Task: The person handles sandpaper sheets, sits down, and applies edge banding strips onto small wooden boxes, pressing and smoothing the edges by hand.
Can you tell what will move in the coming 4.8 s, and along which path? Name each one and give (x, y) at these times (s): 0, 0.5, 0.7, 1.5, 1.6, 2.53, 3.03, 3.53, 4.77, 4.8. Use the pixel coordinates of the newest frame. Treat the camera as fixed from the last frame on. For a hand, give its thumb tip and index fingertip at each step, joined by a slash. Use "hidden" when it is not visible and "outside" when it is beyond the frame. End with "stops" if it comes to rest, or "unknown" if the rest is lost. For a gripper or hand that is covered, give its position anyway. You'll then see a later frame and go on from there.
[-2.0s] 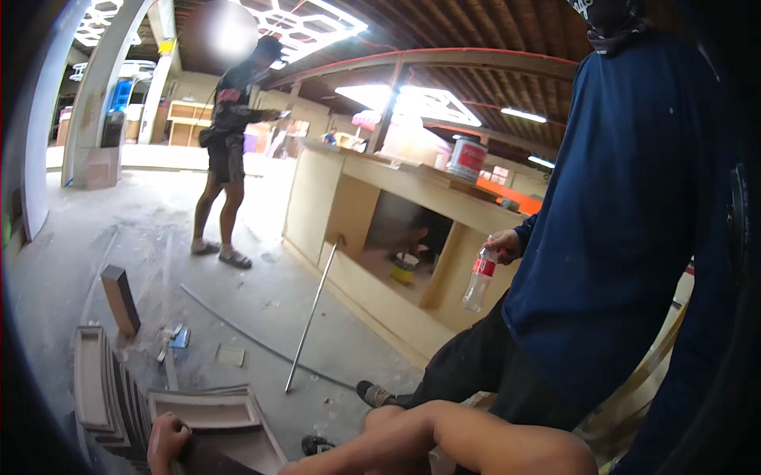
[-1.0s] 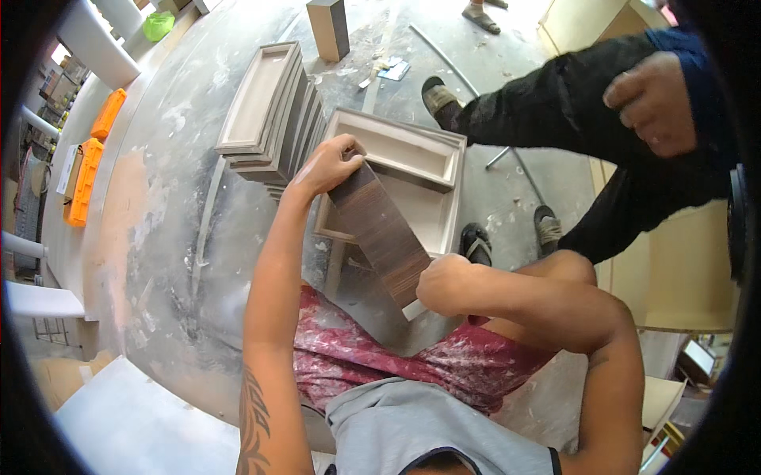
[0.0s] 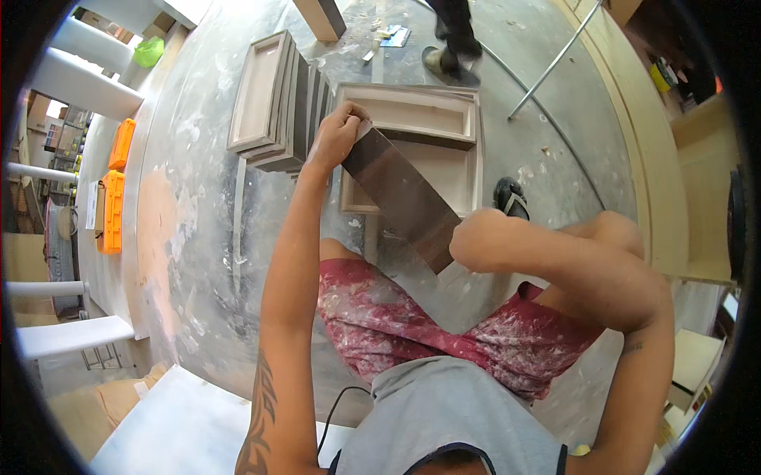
narrow wooden box with dark laminate sides: (401, 196) (414, 197) (411, 198) (412, 190) (417, 188) (417, 195) (419, 196) (422, 192) (421, 183) (418, 182)
small folded piece of sandpaper: hidden (498, 259) hidden hidden hidden (466, 267) (475, 260) (512, 224) (533, 171) (527, 169)
small whitish edge banding offcut: (459, 264) (469, 250) (461, 257) hidden hidden hidden (467, 251) (491, 228) (490, 197) (490, 196)
left hand: (365, 122)/(365, 116) (375, 118)/(367, 110) (378, 115)/(369, 109) (370, 110)/(364, 106) (371, 108)/(366, 106) (370, 112)/(365, 109) (372, 112)/(367, 109) (374, 109)/(367, 107) (345, 103)/(349, 101) (344, 103)/(348, 102)
right hand: (475, 267)/(479, 257) (503, 261)/(505, 250) (483, 267)/(474, 252) (458, 277)/(443, 260) (454, 276)/(440, 257) (458, 265)/(450, 258) (475, 262)/(470, 255) (498, 233)/(497, 229) (526, 159)/(526, 152) (515, 162)/(514, 153)

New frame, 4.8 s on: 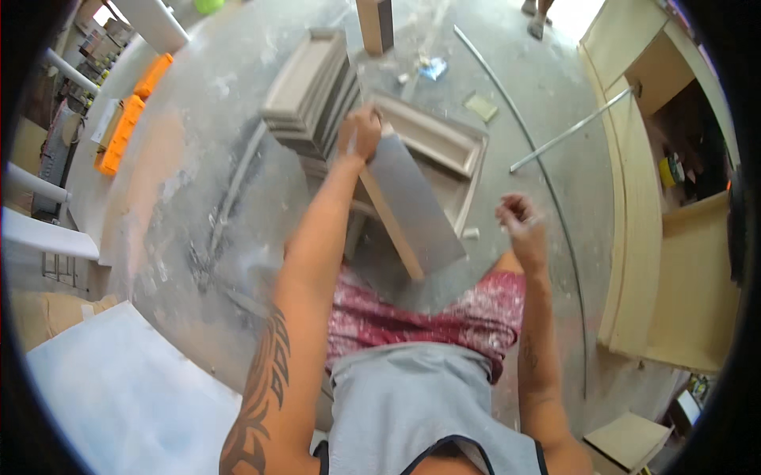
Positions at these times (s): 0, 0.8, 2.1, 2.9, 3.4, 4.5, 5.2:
narrow wooden box with dark laminate sides: (410, 204) (395, 209) (397, 225) (408, 216) stops
small folded piece of sandpaper: (509, 216) hidden hidden (354, 146) hidden hidden hidden
left hand: (370, 116)/(373, 116) (380, 131)/(376, 128) (348, 152)/(346, 151) (368, 212)/(364, 179) (375, 228)/(381, 184) (390, 225)/(394, 178) (387, 221)/(395, 179)
right hand: (500, 208)/(501, 200) (395, 215)/(391, 204) (364, 151)/(364, 148) (369, 146)/(368, 145) (369, 147)/(369, 146) (364, 150)/(361, 146) (362, 137)/(369, 137)

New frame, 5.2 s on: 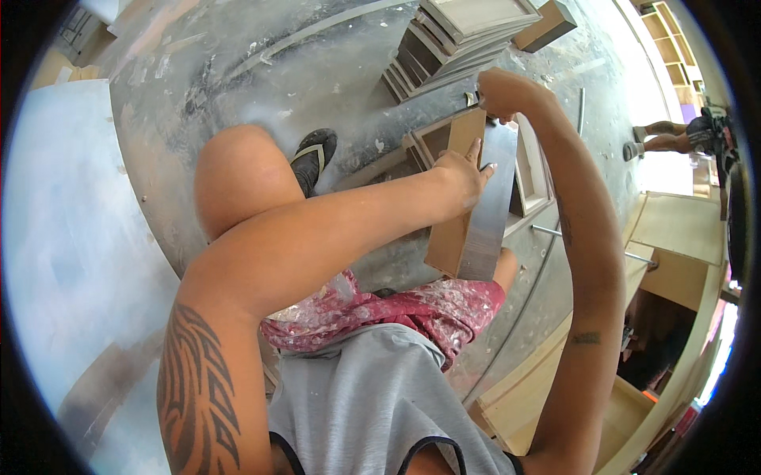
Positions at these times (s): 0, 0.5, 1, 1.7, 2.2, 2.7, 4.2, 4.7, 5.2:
left hand: (454, 193)/(488, 164) (453, 193)/(487, 161) (451, 193)/(488, 164) (452, 193)/(488, 164) (447, 203)/(492, 164) (444, 213)/(492, 166) (456, 199)/(490, 163) (452, 200)/(490, 165) (456, 194)/(488, 165)
right hand: (493, 106)/(497, 112) (484, 119)/(481, 110) (494, 110)/(495, 116) (485, 102)/(490, 108) (471, 110)/(471, 106) (487, 104)/(495, 111) (485, 105)/(493, 112) (489, 106)/(494, 113) (498, 107)/(499, 110)

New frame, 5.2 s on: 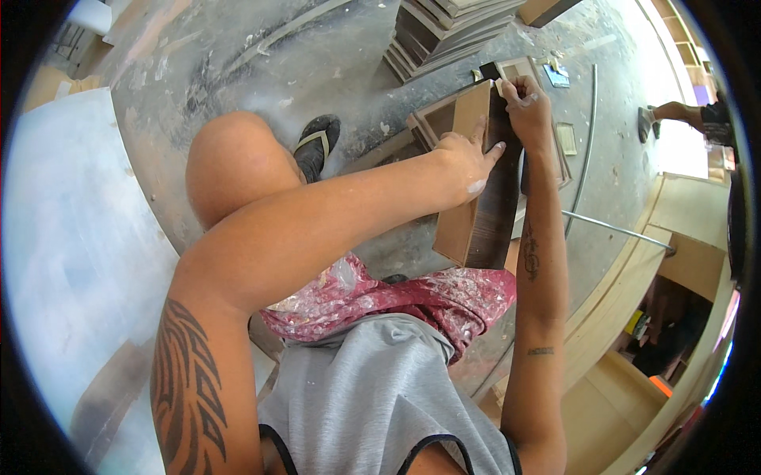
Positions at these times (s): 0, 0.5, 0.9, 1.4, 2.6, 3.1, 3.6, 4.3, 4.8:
narrow wooden box with dark laminate sides: (480, 184) (480, 182) (484, 185) (485, 182) (470, 192) (450, 169) (438, 165) (462, 184) (458, 183)
small folded piece of sandpaper: (503, 88) (510, 90) (527, 99) (579, 135) (529, 245) (453, 185) (432, 177) (431, 182) (432, 193)
left hand: (463, 177)/(496, 145) (463, 176)/(494, 145) (479, 159)/(500, 137) (490, 155)/(509, 136) (515, 132)/(518, 93) (504, 98)/(506, 91) (488, 78)/(490, 82) (521, 112)/(524, 106) (522, 109)/(523, 103)
right hand: (503, 82)/(505, 86) (521, 83)/(516, 88) (546, 93)/(539, 96) (600, 142)/(590, 144) (539, 264)/(542, 252) (449, 211)/(449, 204) (426, 203)/(429, 201) (423, 211)/(426, 212) (431, 215)/(437, 215)

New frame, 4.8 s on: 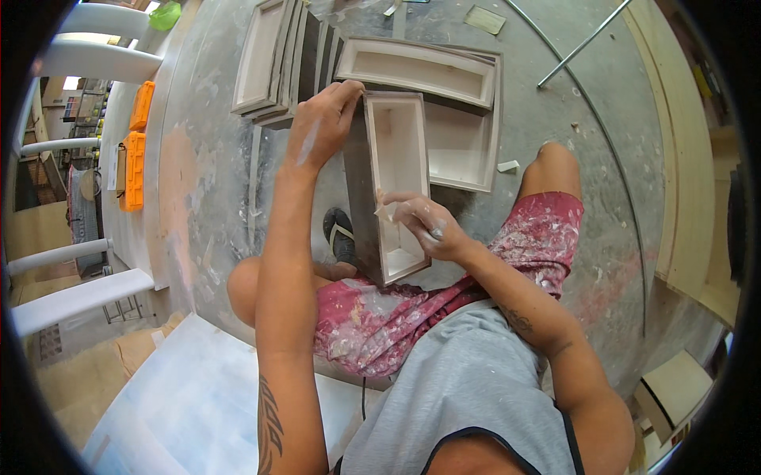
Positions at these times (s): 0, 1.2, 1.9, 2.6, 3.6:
narrow wooden box with dark laminate sides: (390, 184) (389, 182) (402, 186) (403, 195) (390, 215)
small folded piece of sandpaper: (384, 208) (384, 205) (419, 196) (427, 188) (405, 207)
left hand: (358, 94)/(358, 87) (356, 93)/(357, 88) (372, 88)/(365, 87) (376, 107)/(369, 103) (351, 139)/(347, 132)
right hand: (404, 220)/(400, 218) (405, 218)/(400, 217) (420, 190)/(413, 195) (419, 207)/(416, 208) (401, 237)/(398, 235)

